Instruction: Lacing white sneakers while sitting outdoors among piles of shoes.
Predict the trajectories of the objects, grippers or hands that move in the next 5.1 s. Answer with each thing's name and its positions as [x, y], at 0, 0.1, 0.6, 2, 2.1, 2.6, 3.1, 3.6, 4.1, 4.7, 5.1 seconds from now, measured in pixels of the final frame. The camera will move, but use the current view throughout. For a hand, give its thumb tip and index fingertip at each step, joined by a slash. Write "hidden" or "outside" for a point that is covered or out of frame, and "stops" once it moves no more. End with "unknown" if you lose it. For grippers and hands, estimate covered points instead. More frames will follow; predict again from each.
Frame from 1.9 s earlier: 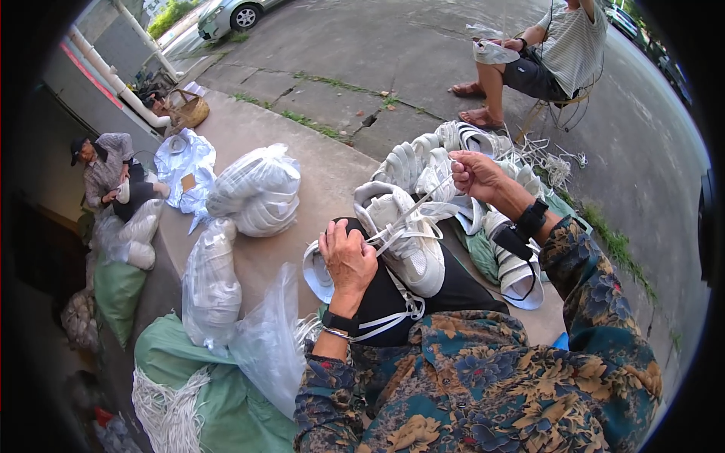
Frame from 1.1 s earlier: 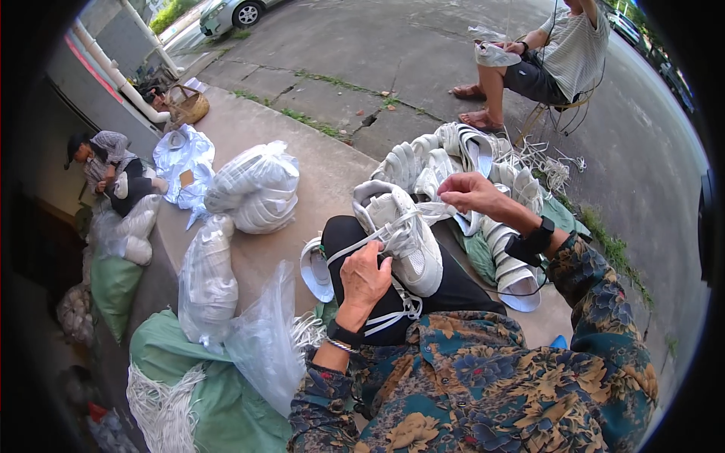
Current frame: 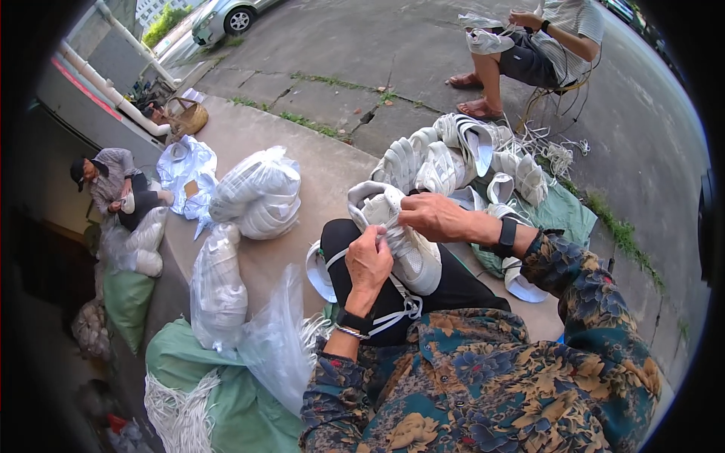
left hand: [381, 237]/[381, 231] [381, 238]/[380, 231] [391, 235]/[393, 230] [374, 234]/[371, 229] [372, 234]/[369, 231] [361, 250]/[364, 254] [294, 268]/[302, 266] [231, 339]/[232, 336] [252, 337]/[257, 335] [362, 240]/[364, 243] [369, 235]/[367, 241]
right hand: [412, 227]/[408, 222] [409, 226]/[407, 223] [406, 229]/[409, 222] [405, 225]/[408, 220] [405, 225]/[407, 221] [426, 212]/[418, 195] [592, 145]/[589, 139] [448, 195]/[441, 197] [410, 211]/[411, 211] [400, 214]/[404, 211] [380, 224]/[378, 220]

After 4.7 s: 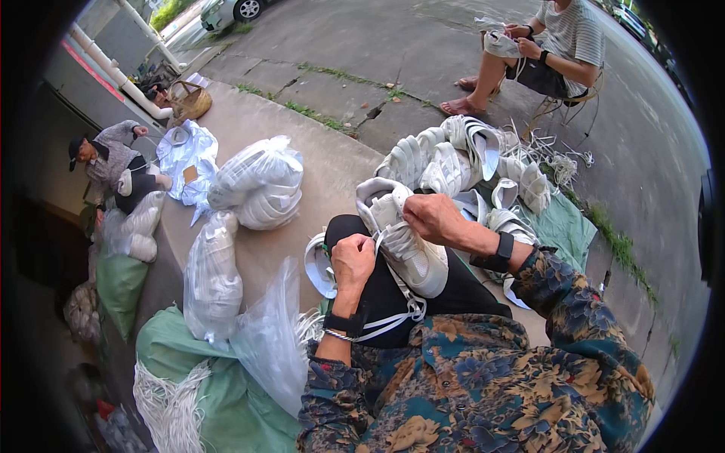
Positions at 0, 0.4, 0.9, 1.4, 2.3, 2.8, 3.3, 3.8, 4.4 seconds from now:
white shoelace: [398, 238] [393, 245] [389, 242] [401, 230] [410, 229] [406, 229] [390, 228] [396, 223] [396, 225]
left hand: [367, 238]/[368, 241] [375, 234]/[372, 239] [370, 237]/[374, 217] [392, 218]/[391, 217] [392, 215]/[397, 214] [394, 219]/[390, 217] [312, 244]/[312, 244] [314, 239]/[317, 241] [242, 293]/[251, 293]
right hand: [408, 214]/[413, 212] [387, 223]/[385, 219] [384, 232]/[383, 229] [413, 210]/[409, 203] [414, 214]/[407, 204] [414, 215]/[406, 205] [405, 212]/[401, 205] [408, 152]/[405, 170] [403, 193]/[406, 201]

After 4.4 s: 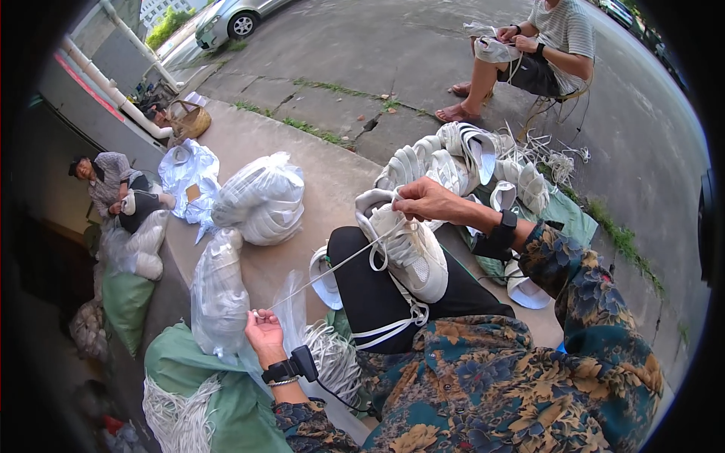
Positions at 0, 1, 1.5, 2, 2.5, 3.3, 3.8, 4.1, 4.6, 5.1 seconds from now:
left hand: [249, 307]/[257, 306] [364, 250]/[366, 251] [362, 250]/[365, 251] [341, 253]/[347, 259] [339, 245]/[333, 231] [370, 248]/[376, 255] [365, 248]/[363, 249] [369, 241]/[365, 243] [362, 244]/[370, 226] [365, 242]/[365, 235]
right hand: [398, 203]/[402, 210] [427, 189]/[438, 191] [415, 229]/[420, 226] [417, 209]/[418, 211] [502, 130]/[493, 135] [553, 155]/[546, 156] [485, 185]/[480, 191] [418, 220]/[418, 231] [403, 220]/[409, 220] [404, 225]/[387, 215]

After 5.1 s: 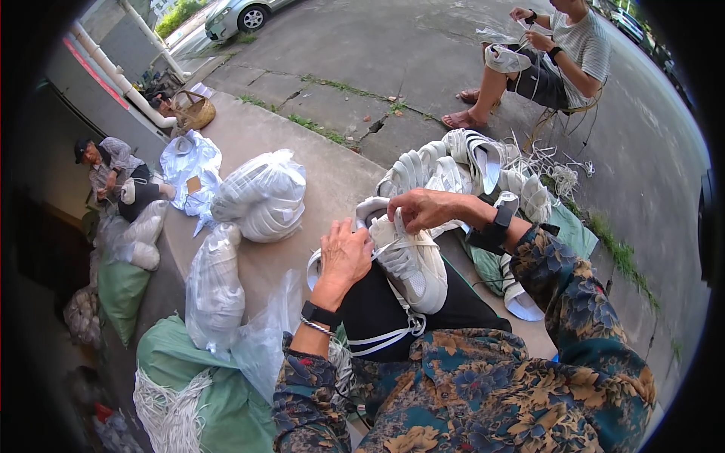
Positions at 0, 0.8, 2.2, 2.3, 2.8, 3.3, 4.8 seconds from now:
left hand: [367, 247]/[367, 239] [394, 230]/[393, 229] [329, 240]/[336, 239] [298, 260]/[305, 259] [307, 258]/[307, 253] [366, 243]/[366, 243] [358, 229]/[358, 225]
right hand: [408, 232]/[391, 221] [413, 234]/[407, 222] [428, 163]/[418, 171] [429, 159]/[420, 167] [445, 148]/[436, 157] [457, 157]/[451, 167] [434, 185]/[438, 188]

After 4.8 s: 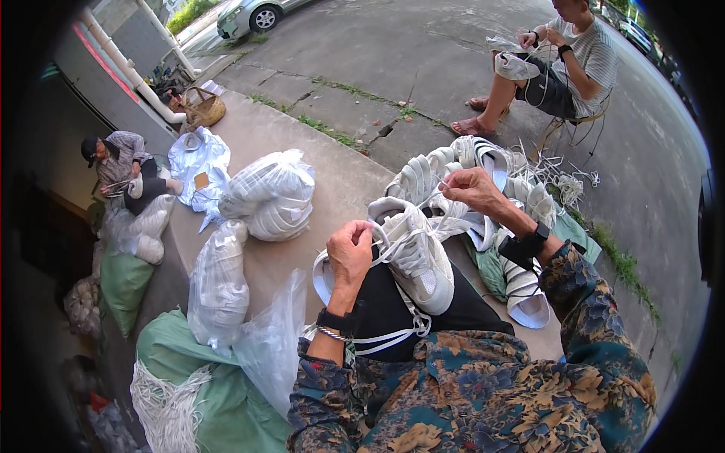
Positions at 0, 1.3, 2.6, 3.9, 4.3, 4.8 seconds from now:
left hand: [368, 230]/[368, 225] [397, 233]/[400, 227] [384, 230]/[379, 227] [374, 269]/[375, 270] [365, 244]/[363, 242] [343, 250]/[340, 253]
right hand: [444, 189]/[447, 192] [421, 230]/[422, 239] [423, 226]/[411, 220] [428, 230]/[431, 240] [415, 206]/[409, 205] [403, 222]/[402, 220]

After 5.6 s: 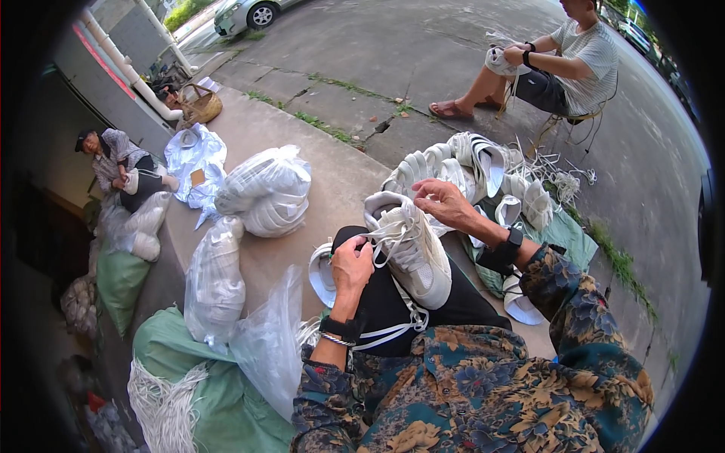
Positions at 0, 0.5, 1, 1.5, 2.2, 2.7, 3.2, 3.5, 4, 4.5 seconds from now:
white sneaker upper with laces: [411, 251] [412, 252] [411, 251] [422, 243] [444, 201] [466, 217] [453, 251] [459, 271] hidden hidden
white shoelace: [397, 237] [396, 236] [396, 237] [406, 231] [466, 191] [483, 207] hidden hidden hidden hidden
white sneaker upper without laces: hidden hidden hidden hidden [432, 277] [302, 194] [406, 229] [421, 230] [430, 247] [423, 258]
left hand: [369, 245]/[367, 245] [364, 256]/[364, 258] [365, 253]/[368, 257] [360, 251]/[361, 249] [413, 226]/[404, 229] [265, 215]/[277, 208] [361, 203]/[352, 200] [392, 204]/[371, 198] [394, 227]/[382, 219] [422, 251]/[383, 230]
right hand: [417, 205]/[416, 204] [414, 216]/[418, 219] [421, 220]/[424, 222] [406, 195]/[399, 193] [452, 150]/[438, 146] [467, 169]/[457, 165] [417, 195]/[410, 198] [438, 175]/[428, 189] [405, 205]/[400, 183] [381, 219]/[383, 195]

